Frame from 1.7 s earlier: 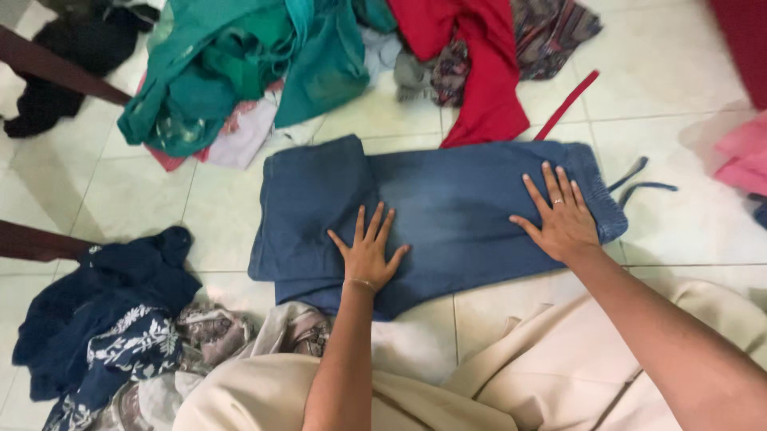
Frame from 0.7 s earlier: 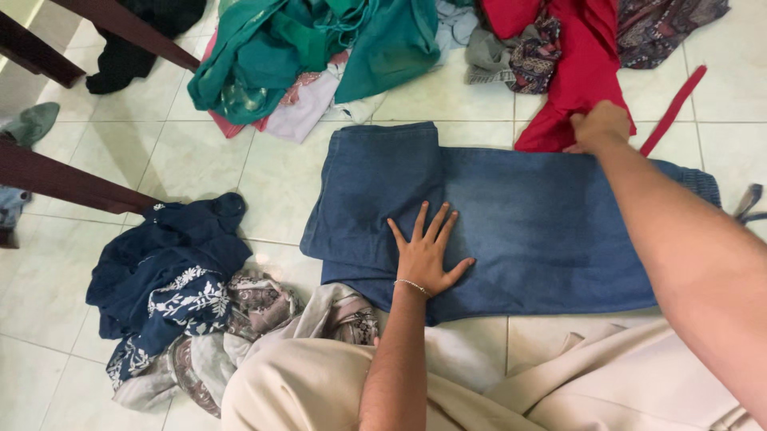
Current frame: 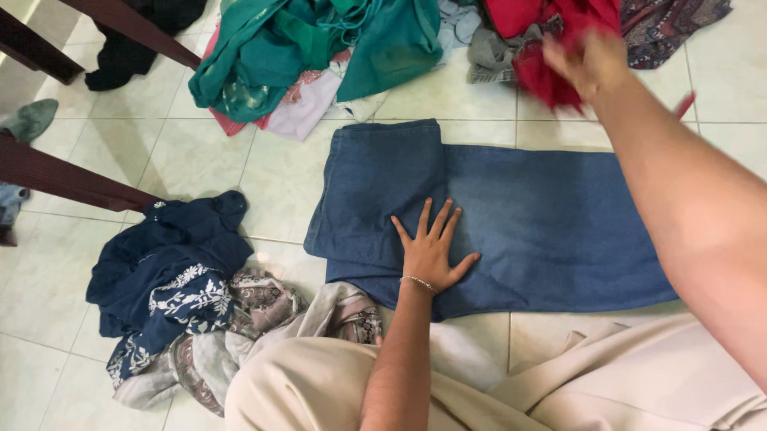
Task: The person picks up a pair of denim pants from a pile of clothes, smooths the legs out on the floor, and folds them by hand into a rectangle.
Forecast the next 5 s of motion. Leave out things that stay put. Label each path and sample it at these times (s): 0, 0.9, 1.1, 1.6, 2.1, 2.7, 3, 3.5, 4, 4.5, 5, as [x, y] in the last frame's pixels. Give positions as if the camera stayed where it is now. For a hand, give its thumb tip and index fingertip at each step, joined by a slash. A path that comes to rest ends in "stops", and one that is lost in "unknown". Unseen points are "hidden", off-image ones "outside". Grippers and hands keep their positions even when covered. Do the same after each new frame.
blue denim pants: [503, 227] [515, 219] [515, 217] [522, 223] [514, 210] [521, 207] [531, 216] [553, 215] [552, 215] [592, 216] [594, 218]
red garment with strap: [563, 36] [574, 19] stops
left hand: [478, 256]/[455, 208] [375, 223]/[328, 211] [350, 222]/[311, 244] [411, 191]/[400, 169] [582, 300]/[597, 239] [478, 289]/[461, 208] [468, 280]/[495, 236] [481, 249]/[480, 225] [444, 243]/[417, 204] [454, 244]/[446, 226] [436, 224]/[435, 223]
right hand: [577, 31]/[579, 26] [592, 238]/[610, 190] [593, 238]/[613, 190] [562, 188]/[561, 182] [613, 184]/[587, 199] [636, 161]/[625, 139] [654, 196]/[671, 185] [681, 202]/[735, 174] [583, 221]/[595, 179] [640, 225]/[659, 183] [616, 213]/[628, 183]

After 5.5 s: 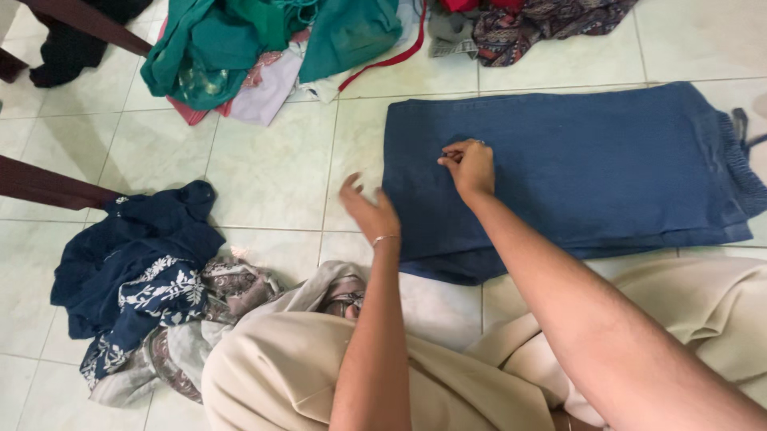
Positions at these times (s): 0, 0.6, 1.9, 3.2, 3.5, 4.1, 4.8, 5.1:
blue denim pants: [563, 177] [557, 179] [573, 187] [542, 185] [541, 194] stops
left hand: [379, 192]/[358, 174] [443, 212]/[438, 184] [541, 222]/[576, 197] [397, 234]/[380, 238] [376, 239]/[360, 227] [389, 242]/[371, 181] [390, 244]/[383, 176] [392, 244]/[384, 176]
right hand: [439, 160]/[443, 150] [534, 199]/[537, 196] [567, 212]/[572, 199] [690, 187]/[729, 203] [690, 190]/[763, 152] [570, 223]/[583, 177] [564, 219]/[566, 132] [564, 216]/[558, 136]

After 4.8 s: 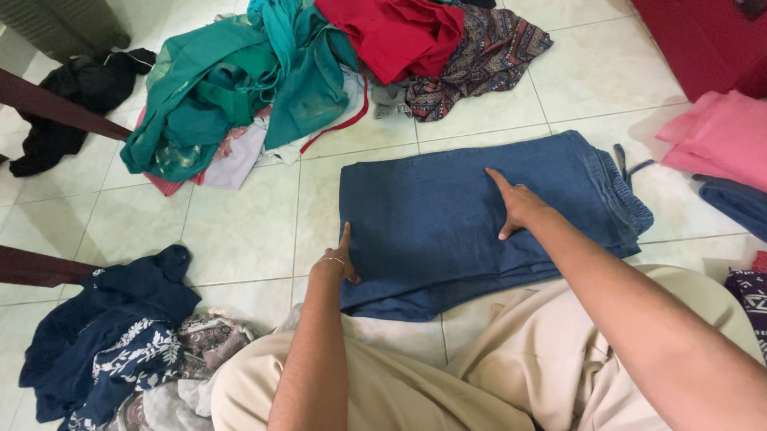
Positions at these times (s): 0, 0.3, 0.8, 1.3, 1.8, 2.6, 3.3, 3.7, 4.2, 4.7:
blue denim pants: [482, 221] [483, 221] [481, 222] [484, 221] [482, 221] [483, 222] [483, 223] [484, 220] [486, 221] [445, 227]
left hand: [359, 284]/[346, 222] [360, 283]/[347, 222] [360, 283]/[347, 223] [361, 283]/[348, 223] [361, 283]/[347, 223] [360, 282]/[347, 223] [359, 282]/[342, 223] [365, 284]/[335, 224] [367, 278]/[343, 213] [379, 241]/[366, 212]
right hand: [504, 240]/[491, 168] [504, 238]/[487, 172] [504, 238]/[488, 175] [503, 237]/[496, 177] [504, 236]/[502, 189] [504, 236]/[489, 190] [507, 236]/[506, 222] [592, 209]/[629, 181] [600, 206]/[608, 206] [472, 245]/[472, 207]

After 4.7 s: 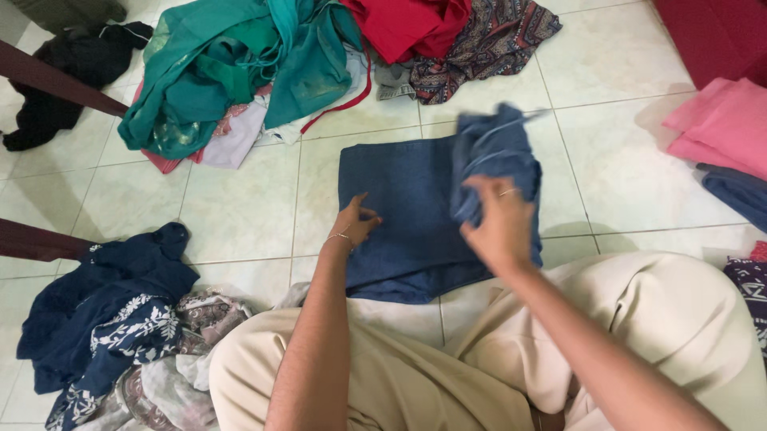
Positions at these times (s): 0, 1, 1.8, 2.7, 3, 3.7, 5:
blue denim pants: [446, 210] [486, 210] [461, 206] [423, 220] [422, 219] [428, 219] [435, 220]
left hand: [379, 223]/[366, 193] [382, 257]/[380, 206] [428, 186]/[420, 193] [440, 214]/[431, 184] [432, 201]/[440, 171] [497, 197]/[462, 195] [505, 201]/[485, 168]
right hand: [472, 228]/[474, 189] [614, 214]/[645, 200] [465, 234]/[467, 207] [481, 254]/[471, 237] [485, 266]/[468, 241] [532, 210]/[539, 199] [558, 182]/[588, 165]

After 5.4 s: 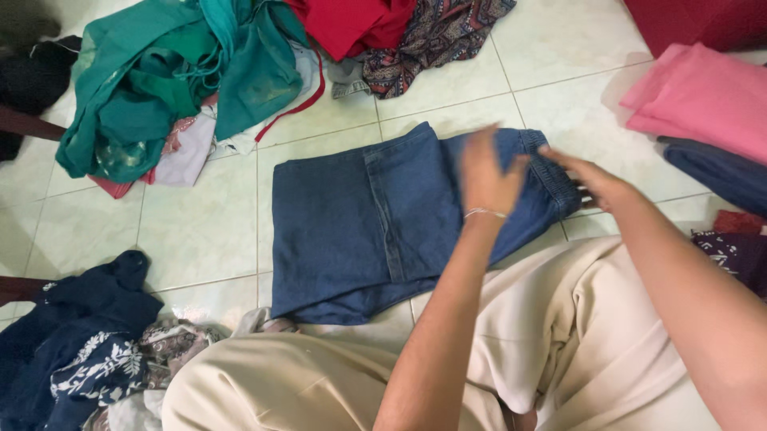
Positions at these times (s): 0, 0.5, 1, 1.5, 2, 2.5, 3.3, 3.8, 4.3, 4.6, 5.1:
blue denim pants: [413, 221] [414, 222] [413, 215] [437, 203] [410, 221] [404, 217] [390, 214] [385, 212] [401, 210] [417, 215] [444, 203]
left hand: [519, 155]/[490, 120] [416, 209]/[393, 209] [548, 172]/[554, 169] [492, 229]/[490, 192] [400, 177]/[408, 176] [431, 164]/[426, 122] [428, 159]/[424, 129] [427, 163]/[423, 131] [395, 240]/[372, 205] [347, 243]/[327, 223] [384, 194]/[400, 182]
right hand: [550, 154]/[549, 178] [522, 185]/[531, 190] [556, 136]/[536, 173] [538, 153]/[542, 150] [421, 219]/[425, 184] [456, 185]/[466, 159] [430, 209]/[434, 163] [433, 200]/[435, 163] [449, 204]/[489, 181] [474, 208]/[502, 199] [473, 183]/[487, 151]

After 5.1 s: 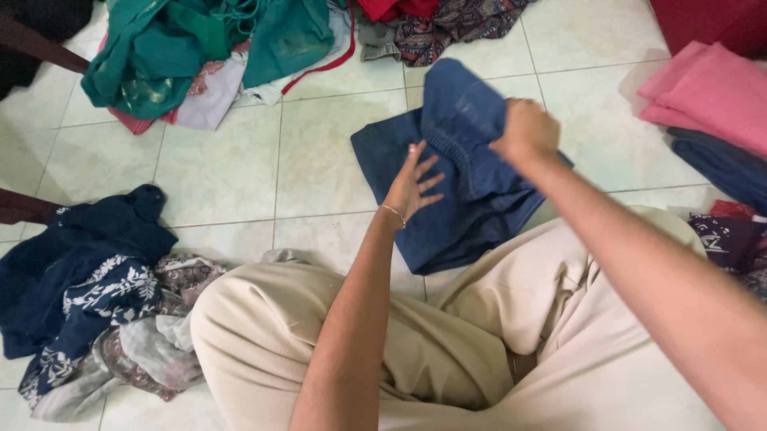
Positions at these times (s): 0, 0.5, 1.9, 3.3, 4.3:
blue denim pants: [461, 168] [425, 183] [412, 182] [445, 186] hidden
left hand: [408, 150]/[420, 146] [370, 147]/[385, 152] [409, 154]/[403, 123] [392, 190]/[386, 216] [396, 217]/[371, 179]
right hand: [493, 149]/[509, 120] [417, 253]/[392, 193] [396, 208]/[416, 153] [465, 175]/[461, 180] unknown

